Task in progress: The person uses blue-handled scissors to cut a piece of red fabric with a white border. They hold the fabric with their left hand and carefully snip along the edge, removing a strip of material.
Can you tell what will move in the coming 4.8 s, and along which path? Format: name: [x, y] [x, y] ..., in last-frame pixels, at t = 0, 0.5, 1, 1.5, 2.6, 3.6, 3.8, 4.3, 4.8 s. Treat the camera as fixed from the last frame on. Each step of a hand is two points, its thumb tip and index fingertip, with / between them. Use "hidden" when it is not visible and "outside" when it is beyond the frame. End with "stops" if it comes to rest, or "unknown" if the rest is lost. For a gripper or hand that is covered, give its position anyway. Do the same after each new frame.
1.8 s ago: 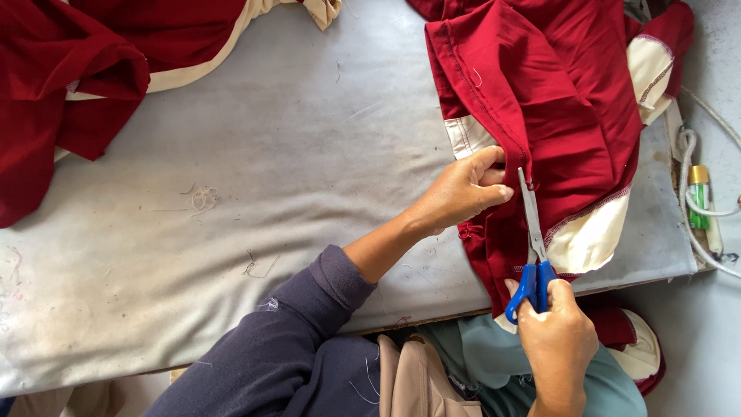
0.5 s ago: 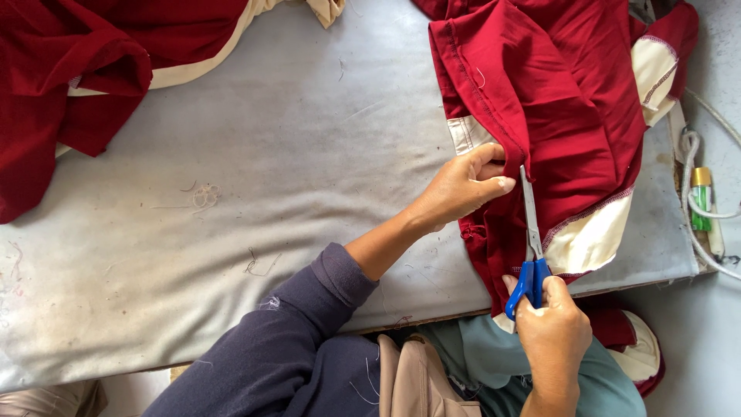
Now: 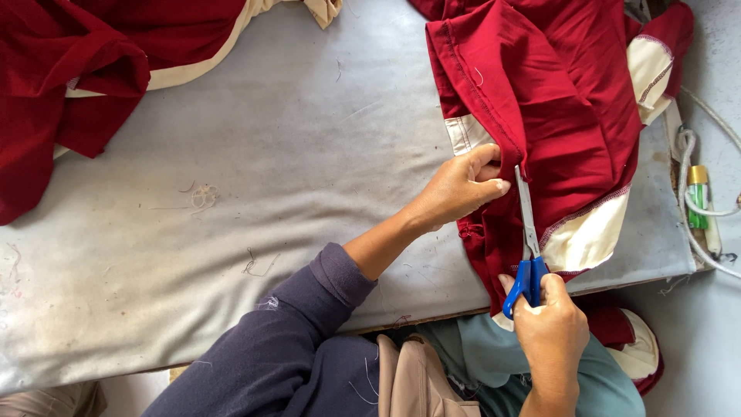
blue-handled scissors: [531, 243] [530, 245] [582, 250] [635, 257] [572, 306] [575, 285] [576, 291] [571, 264] [570, 279]
red garment with cream panels: [549, 122] [551, 121] [550, 121] [561, 144] [573, 150] [570, 147] stops
left hand: [503, 187]/[515, 174] [505, 179]/[508, 155] [511, 173]/[520, 153] [560, 248]/[566, 236] [554, 251]/[574, 214] [549, 248]/[567, 220] [552, 239]/[572, 201] [547, 232]/[566, 205] [539, 209]/[551, 178]
right hand: [500, 283]/[534, 305] [501, 284]/[533, 306] [537, 275]/[570, 291] [545, 272]/[571, 280] [549, 339]/[575, 361] [551, 323]/[590, 352] [561, 327]/[593, 367] [543, 304]/[580, 309] [551, 316]/[583, 348]

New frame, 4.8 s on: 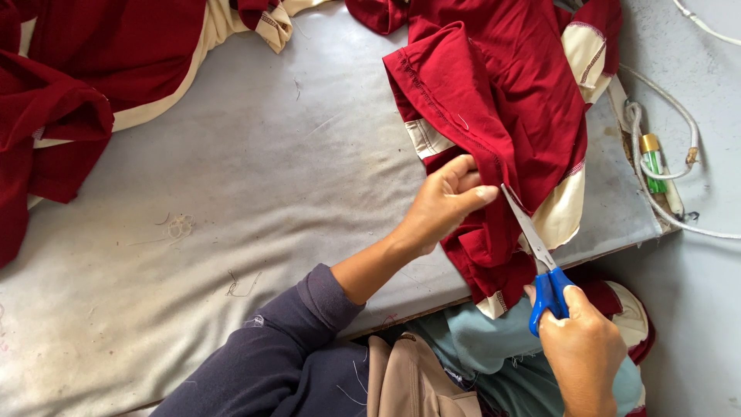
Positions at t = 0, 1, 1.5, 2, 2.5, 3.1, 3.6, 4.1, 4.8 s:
blue-handled scissors: [542, 256] [529, 234] [531, 234] [520, 231] [521, 232] [517, 230] [519, 231] [524, 233] [557, 251]
left hand: [494, 191]/[502, 162] [492, 205]/[484, 193] [491, 197]/[499, 175] [479, 184]/[487, 158] [480, 184]/[487, 163] [476, 192]/[485, 170] [482, 189]/[491, 167] [474, 191]/[485, 166] [479, 184]/[487, 158]
right hand: [530, 294]/[563, 320] [504, 275]/[547, 280] [539, 280]/[550, 297] [517, 272]/[539, 274] [528, 273]/[538, 294] [508, 274]/[535, 277] [510, 270]/[536, 295] [506, 270]/[535, 282] [528, 289]/[555, 293]

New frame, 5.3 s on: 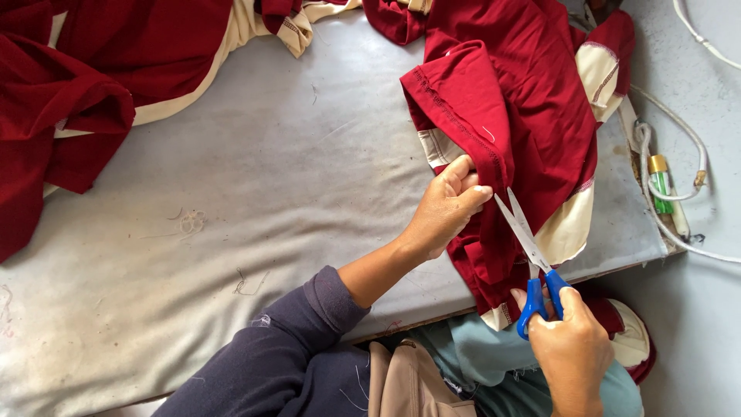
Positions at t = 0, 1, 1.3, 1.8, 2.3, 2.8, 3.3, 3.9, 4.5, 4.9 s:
blue-handled scissors: [536, 258] [541, 252] [538, 262] [540, 254] [540, 250] [536, 244] [535, 240] [534, 241] [538, 238] [533, 234]
left hand: [488, 192]/[499, 175] [492, 192]/[502, 174] [488, 193]/[499, 170] [490, 197]/[500, 179] [493, 201]/[505, 181] [494, 207]/[505, 185] [492, 210]/[497, 195] [487, 185]/[495, 159] [491, 191]/[500, 163] [492, 199]/[502, 171]
right hand: [519, 293]/[547, 292] [537, 288]/[556, 313] [517, 300]/[550, 308] [520, 287]/[550, 290] [529, 284]/[549, 295] [517, 280]/[551, 300] [520, 273]/[545, 283] [534, 278]/[554, 305] [537, 273]/[557, 301] [511, 268]/[547, 274]

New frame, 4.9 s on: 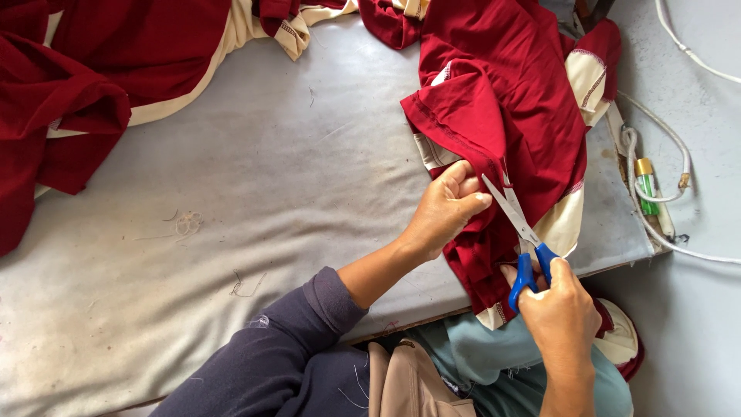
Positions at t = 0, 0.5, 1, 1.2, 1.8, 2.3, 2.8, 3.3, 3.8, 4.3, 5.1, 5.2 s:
left hand: [489, 200]/[499, 173] [489, 187]/[461, 186] [486, 201]/[480, 191] [489, 197]/[470, 193] [484, 200]/[452, 192] [482, 193]/[450, 186] [484, 184]/[459, 182] [479, 192]/[446, 187] [480, 193]/[447, 186] [481, 197]/[467, 190] [482, 201]/[455, 191] [482, 201]/[455, 192]
right hand: [507, 269]/[542, 274] [530, 276]/[550, 303] [509, 267]/[544, 286] [529, 278]/[547, 299] [510, 263]/[543, 280] [507, 263]/[536, 263] [527, 271]/[543, 287] [509, 259]/[535, 261] [512, 264]/[545, 294] [503, 269]/[541, 297] [511, 265]/[545, 296] [511, 267]/[543, 295]

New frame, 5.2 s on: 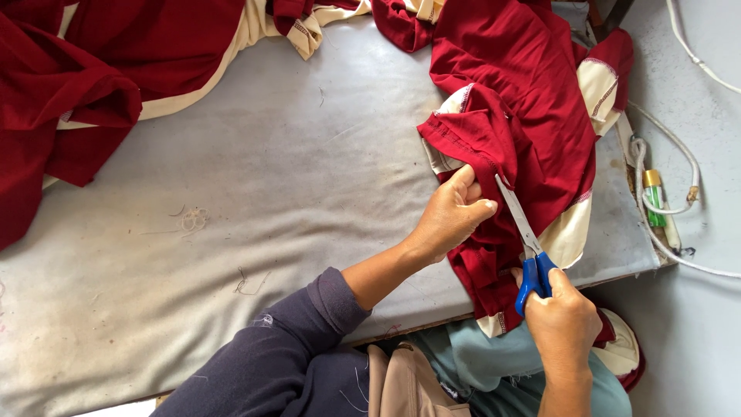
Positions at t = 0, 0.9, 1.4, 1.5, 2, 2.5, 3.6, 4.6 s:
blue-handled scissors: [530, 242] [529, 237] [534, 239] [548, 239] [542, 226] [561, 292] [519, 334] [520, 349]
red garment with cream panels: [522, 146] [522, 147] [521, 148] [521, 147] [521, 147] [539, 169] [561, 201] [564, 208]
left hand: [491, 207]/[464, 196] [492, 212]/[467, 200] [494, 215]/[469, 199] [497, 217]/[478, 203] [519, 221]/[519, 202] [517, 204]/[501, 226] [531, 233]/[490, 234] [537, 282]/[535, 279]
right hand: [517, 274]/[547, 303] [507, 269]/[543, 286] [519, 271]/[555, 304] [516, 267]/[536, 287] [494, 248]/[502, 254] [507, 310]/[512, 319] [481, 372]/[491, 365] [490, 386]/[514, 395]

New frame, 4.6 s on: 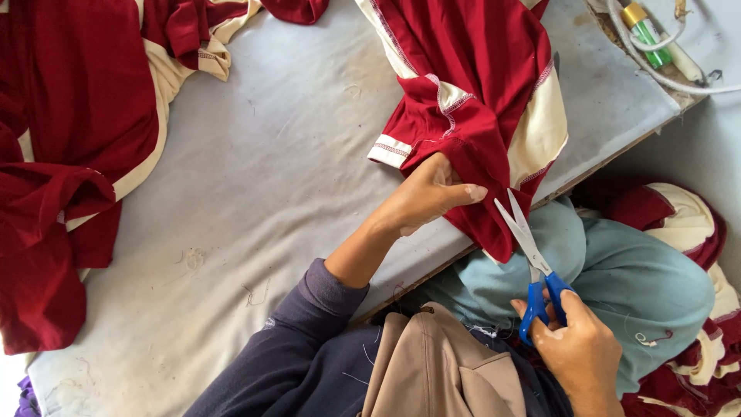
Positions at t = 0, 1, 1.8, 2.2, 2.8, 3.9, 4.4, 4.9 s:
blue-handled scissors: [537, 262] [543, 247] [548, 238] [547, 232] [552, 232] [535, 212] [530, 204] [532, 204]
red garment with cream panels: [480, 102] [477, 101] [474, 97] [473, 97] [472, 96] [468, 94] stops
left hand: [485, 189]/[486, 186] [482, 197]/[498, 191] [479, 192]/[433, 188] [474, 187]/[474, 194] [475, 181]/[479, 178] [460, 172]/[475, 149] [458, 166]/[470, 142] [460, 163]/[468, 141]
right hand: [516, 309]/[547, 310] [530, 288]/[568, 303] [535, 281]/[580, 286] [544, 266]/[583, 287] [537, 279]/[587, 283] [529, 257]/[569, 261] [551, 255]/[565, 254] [546, 247]/[568, 261]

